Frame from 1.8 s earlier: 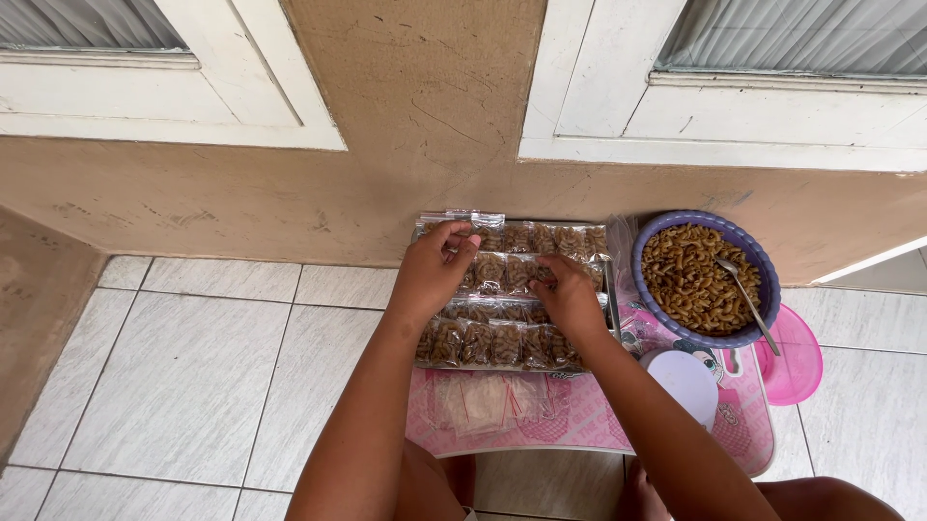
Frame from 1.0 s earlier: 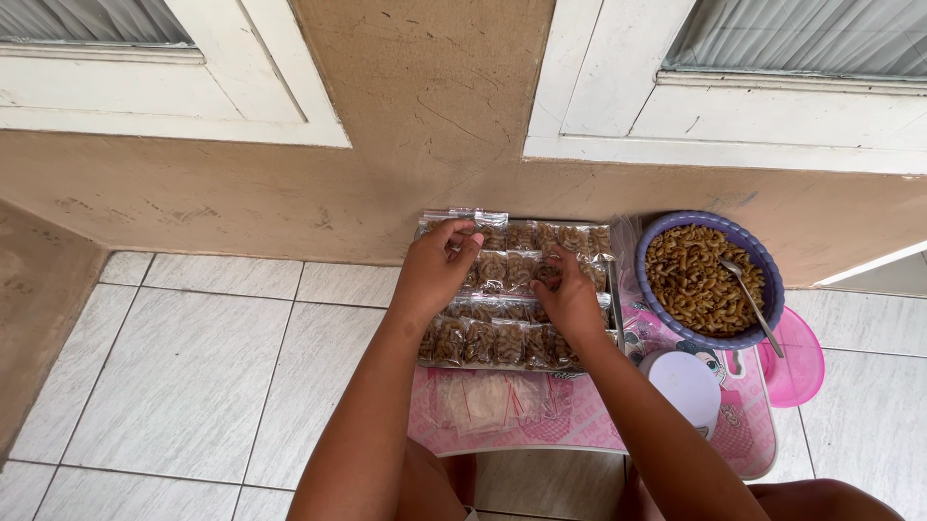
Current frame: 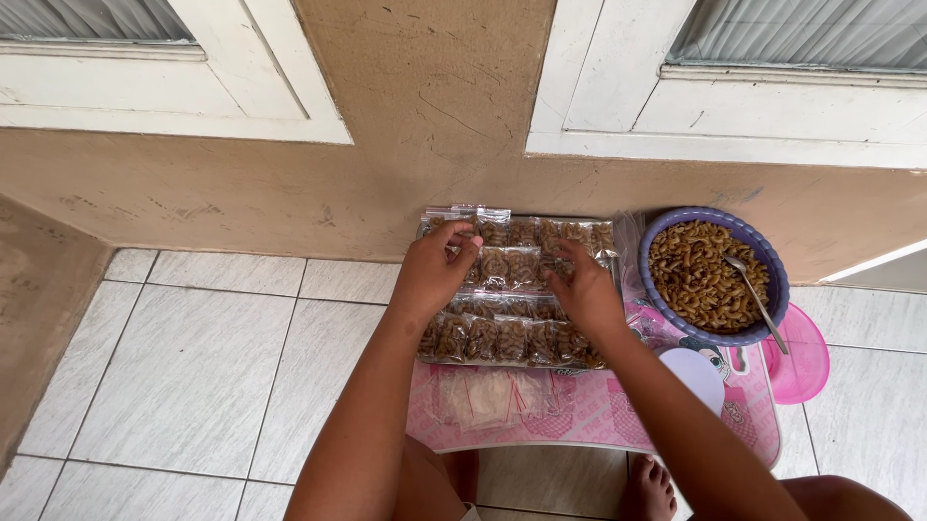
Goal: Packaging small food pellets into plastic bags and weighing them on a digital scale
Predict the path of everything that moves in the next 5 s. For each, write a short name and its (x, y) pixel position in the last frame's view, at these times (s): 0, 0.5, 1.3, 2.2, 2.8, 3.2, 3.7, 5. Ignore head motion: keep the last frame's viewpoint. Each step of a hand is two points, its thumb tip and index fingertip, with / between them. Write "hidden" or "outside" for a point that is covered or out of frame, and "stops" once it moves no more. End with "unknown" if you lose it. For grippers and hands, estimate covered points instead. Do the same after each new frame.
small clear zip bag: hidden hidden hidden (604, 373) (628, 390) (623, 387) (628, 391) (644, 391)
long metal spoon: (756, 300) (756, 300) (779, 304) (800, 319) stops
left hand: (474, 246)/(473, 230) (474, 303)/(471, 285) (494, 422)/(519, 369) (622, 410)/(624, 348) (661, 433)/(655, 363) (652, 427)/(649, 361) (665, 422)/(658, 368) (651, 427)/(661, 362)
right hand: (554, 275)/(566, 242) (732, 297)/(749, 276) (757, 321)/(770, 302) (649, 408)/(632, 386) (670, 405)/(650, 373) (666, 400)/(647, 367) (664, 400)/(654, 380) (653, 422)/(662, 400)

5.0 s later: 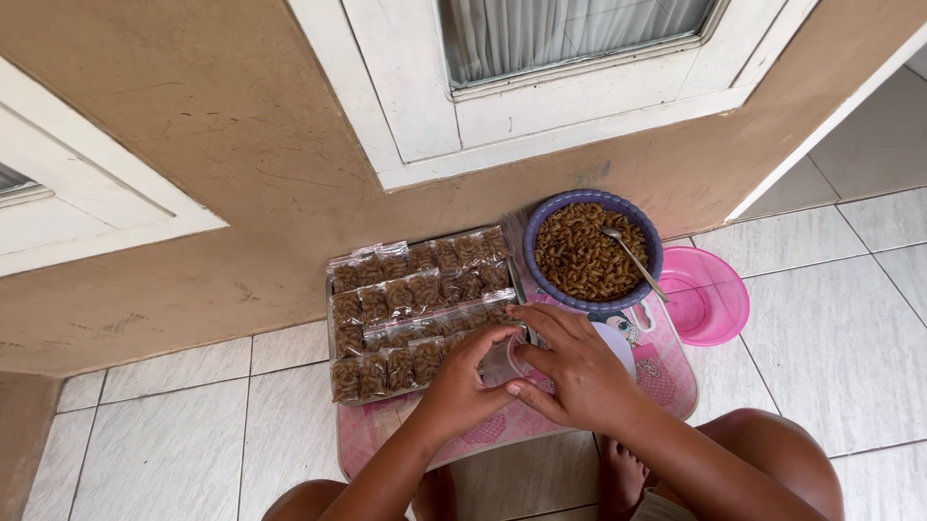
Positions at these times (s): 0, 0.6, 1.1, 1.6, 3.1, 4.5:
small clear zip bag: (505, 360) (502, 359) (471, 323) (467, 319) (475, 319) (488, 321)
long metal spoon: (634, 260) (634, 260) (634, 260) (638, 228) (604, 251) (593, 246)
left hand: (522, 390)/(519, 331) (527, 380)/(524, 338) (490, 340)/(478, 295) (491, 338)/(473, 297) (499, 341)/(484, 302) (513, 339)/(497, 300)
right hand: (508, 385)/(522, 363) (516, 387)/(525, 361) (624, 314)/(650, 262) (661, 241)/(663, 238) (641, 249)/(635, 248) (638, 251)/(627, 243)

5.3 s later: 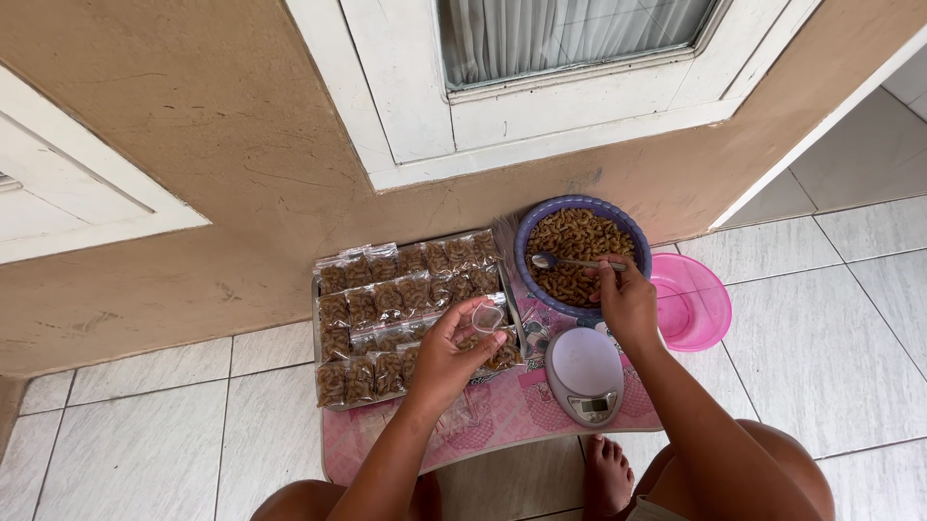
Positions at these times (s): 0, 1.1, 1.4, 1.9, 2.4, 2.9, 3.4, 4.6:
long metal spoon: (578, 262) (588, 263) (565, 287) (586, 260) (574, 266) (579, 270) (587, 266) (584, 260)
right hand: (605, 267)/(597, 263) (630, 262)/(617, 259) (614, 285)/(599, 280) (625, 268)/(612, 259) (600, 272)/(589, 268) (609, 274)/(598, 272) (623, 267)/(612, 265) (613, 266)/(603, 263)

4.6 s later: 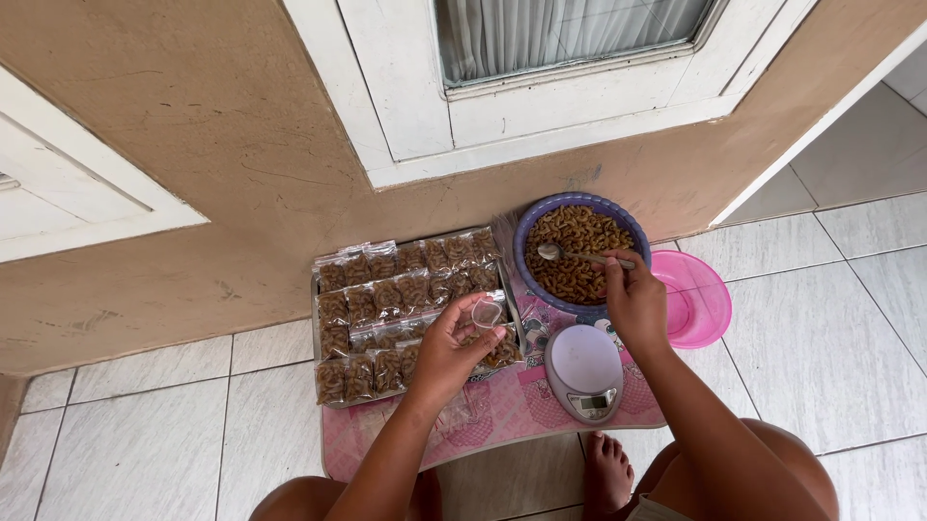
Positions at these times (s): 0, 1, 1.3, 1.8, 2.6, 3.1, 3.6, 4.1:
small clear zip bag: (479, 320) (483, 319) (484, 319) (483, 318) (455, 305) (456, 308) (471, 313) (476, 316)
long metal spoon: (585, 256) (592, 260) (587, 266) (542, 309) (579, 260) (577, 265) (584, 261) (534, 308)
left hand: (505, 336)/(487, 300) (507, 337)/(489, 300) (504, 339)/(487, 299) (505, 338)/(488, 300) (479, 320)/(459, 284) (483, 322)/(463, 284) (496, 333)/(477, 293) (495, 332)/(477, 297)
right hand: (614, 262)/(604, 259) (633, 259)/(620, 257) (635, 260)/(620, 261) (581, 321)/(568, 315) (602, 268)/(593, 263) (608, 270)/(596, 266) (624, 261)/(609, 258) (577, 322)/(562, 315)

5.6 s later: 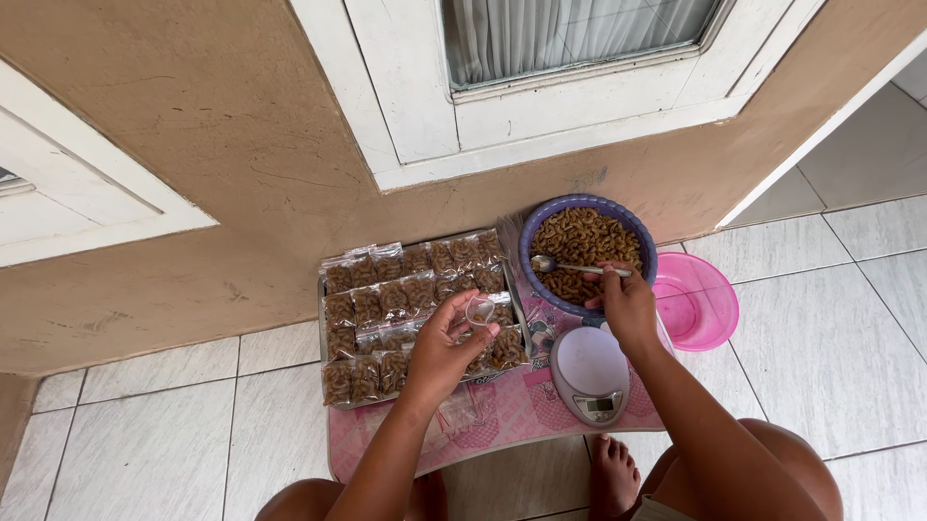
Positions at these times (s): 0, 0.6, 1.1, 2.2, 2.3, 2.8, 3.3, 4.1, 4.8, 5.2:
long metal spoon: (579, 268) (589, 263) (554, 294) (579, 270) (582, 270) (596, 261) (573, 285) (580, 262) (582, 269) (594, 262)
right hand: (612, 271)/(597, 267) (626, 264)/(613, 262) (603, 295)/(584, 291) (610, 274)/(597, 269) (615, 272)/(602, 268) (636, 261)/(621, 258) (624, 278)/(606, 278) (605, 267)/(595, 263) (618, 270)/(604, 266) (634, 262)/(619, 259)

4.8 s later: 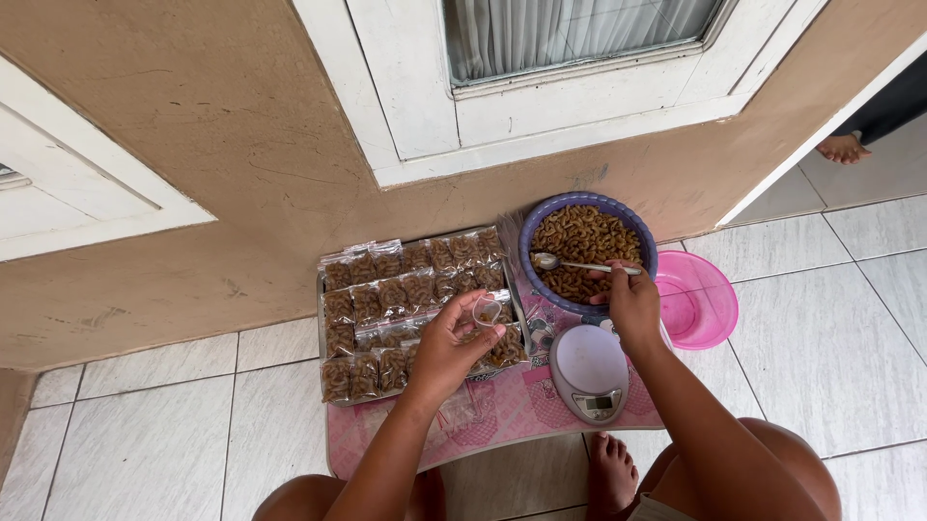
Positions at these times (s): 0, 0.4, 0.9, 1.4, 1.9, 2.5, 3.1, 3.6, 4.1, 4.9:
long metal spoon: (584, 266) (596, 259) (554, 299) (588, 260) (580, 266) (589, 264) (568, 271) (576, 262) (578, 266) (597, 260)
right hand: (620, 267)/(606, 264) (635, 259)/(620, 257) (594, 300)/(580, 296) (614, 265)/(600, 261) (613, 270)/(598, 267) (634, 261)/(617, 258) (611, 278)/(592, 271) (596, 271)/(583, 267) (605, 273)/(591, 268) (642, 259)/(623, 256)

